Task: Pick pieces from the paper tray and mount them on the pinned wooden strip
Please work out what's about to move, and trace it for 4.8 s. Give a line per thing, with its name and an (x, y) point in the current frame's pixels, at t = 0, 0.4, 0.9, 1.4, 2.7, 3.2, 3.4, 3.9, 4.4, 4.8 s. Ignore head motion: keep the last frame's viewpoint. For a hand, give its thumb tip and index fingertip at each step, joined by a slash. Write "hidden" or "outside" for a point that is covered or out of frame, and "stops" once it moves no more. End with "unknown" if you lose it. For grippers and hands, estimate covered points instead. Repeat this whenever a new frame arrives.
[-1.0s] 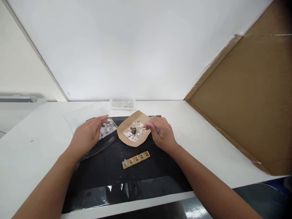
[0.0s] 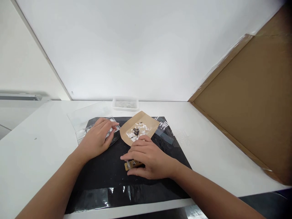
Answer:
translucent nail tip: (129, 165) (129, 165) (131, 162) (132, 161) (139, 143) (138, 143) (138, 143) (142, 132) (147, 129) (147, 132)
left hand: (114, 131)/(119, 126) (117, 162)/(122, 154) (130, 170)/(127, 159) (129, 166)/(128, 158) (132, 164)/(133, 163) (131, 160)/(132, 162) stops
right hand: (128, 174)/(123, 160) (128, 172)/(130, 163) (130, 171)/(134, 158) (131, 167)/(134, 161) (138, 145)/(142, 145) (138, 146)/(142, 145) (138, 146)/(142, 146) (145, 130)/(144, 131) (148, 125)/(150, 130) (149, 128)/(154, 132)

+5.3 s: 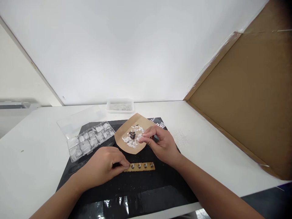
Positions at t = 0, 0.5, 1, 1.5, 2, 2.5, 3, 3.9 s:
translucent nail tip: (140, 139) (138, 142) (139, 143) (138, 144) (138, 144) (137, 144) (137, 145) hidden
right hand: (141, 138)/(145, 140) (139, 141)/(144, 142) (138, 143)/(144, 143) (137, 144)/(143, 144) (137, 144)/(143, 144) (137, 146)/(142, 146) (137, 145)/(143, 146) (145, 140)/(144, 141)

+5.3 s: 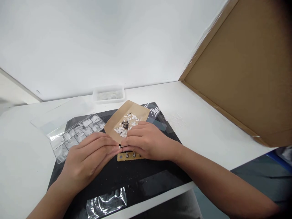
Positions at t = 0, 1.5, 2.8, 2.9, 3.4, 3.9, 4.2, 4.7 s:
dark decorated nail tip: (120, 146) (125, 141) (133, 121) (136, 118) (137, 114) (135, 118) (128, 140) (118, 158)
left hand: (117, 151)/(119, 149) (115, 151)/(118, 151) (110, 138)/(106, 145) (110, 136)/(105, 143) (114, 120)/(118, 119) (111, 122)/(121, 111) (107, 151)/(111, 142) (117, 162)/(117, 155)
right hand: (123, 149)/(127, 146) (127, 140)/(126, 139) (132, 123)/(132, 122) (133, 120)/(135, 119) (140, 113)/(139, 122) (136, 121)/(133, 120) (126, 143)/(129, 141) (120, 157)/(119, 158)

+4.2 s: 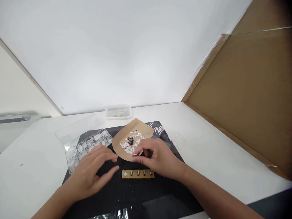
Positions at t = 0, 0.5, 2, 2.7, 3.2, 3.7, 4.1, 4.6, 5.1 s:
translucent nail tip: hidden hidden hidden hidden (149, 166) (148, 168) (144, 174) stops
dark decorated nail tip: (134, 156) (124, 173) (123, 179) stops
left hand: (115, 165)/(119, 156) (122, 178)/(122, 171) (120, 180)/(119, 171) (118, 182)/(119, 176) (125, 194)/(120, 177) (136, 185)/(133, 171) (137, 181)/(137, 174) stops
right hand: (132, 158)/(135, 157) (125, 172)/(125, 173) (146, 156)/(148, 158) (157, 157)/(154, 158) (152, 166)/(147, 161) (152, 169)/(144, 162) (145, 176)/(140, 167) stops

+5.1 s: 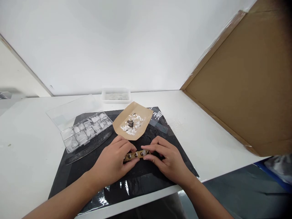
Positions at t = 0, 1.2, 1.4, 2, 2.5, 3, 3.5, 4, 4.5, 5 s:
right hand: (146, 154)/(142, 147) (145, 155)/(141, 147) (144, 156)/(141, 146) (147, 167)/(148, 157) (145, 158)/(145, 155) (145, 155)/(146, 159) (144, 155)/(151, 163) (145, 156)/(144, 157) (146, 152)/(146, 152) (164, 104)/(155, 94)

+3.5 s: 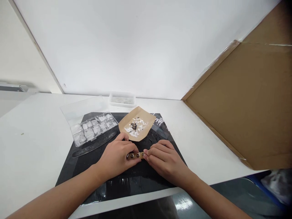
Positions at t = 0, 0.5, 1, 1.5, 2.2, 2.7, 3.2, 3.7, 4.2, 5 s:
brown paper tray with small pieces: (137, 123) (137, 123) (137, 123) (137, 123) (137, 123) (137, 123) (137, 123) (140, 120) (136, 116) (137, 110)
left hand: (139, 157)/(137, 156) (140, 158)/(137, 156) (138, 159)/(136, 155) (137, 154)/(134, 153) (120, 135)/(127, 117) (114, 133)/(125, 125) unknown
right hand: (147, 156)/(153, 163) (148, 156)/(146, 157) (149, 152)/(149, 152) (167, 111)/(159, 101) (177, 115)/(179, 101) (179, 112)/(175, 105) (173, 114)/(172, 110) (172, 114)/(172, 110) stops

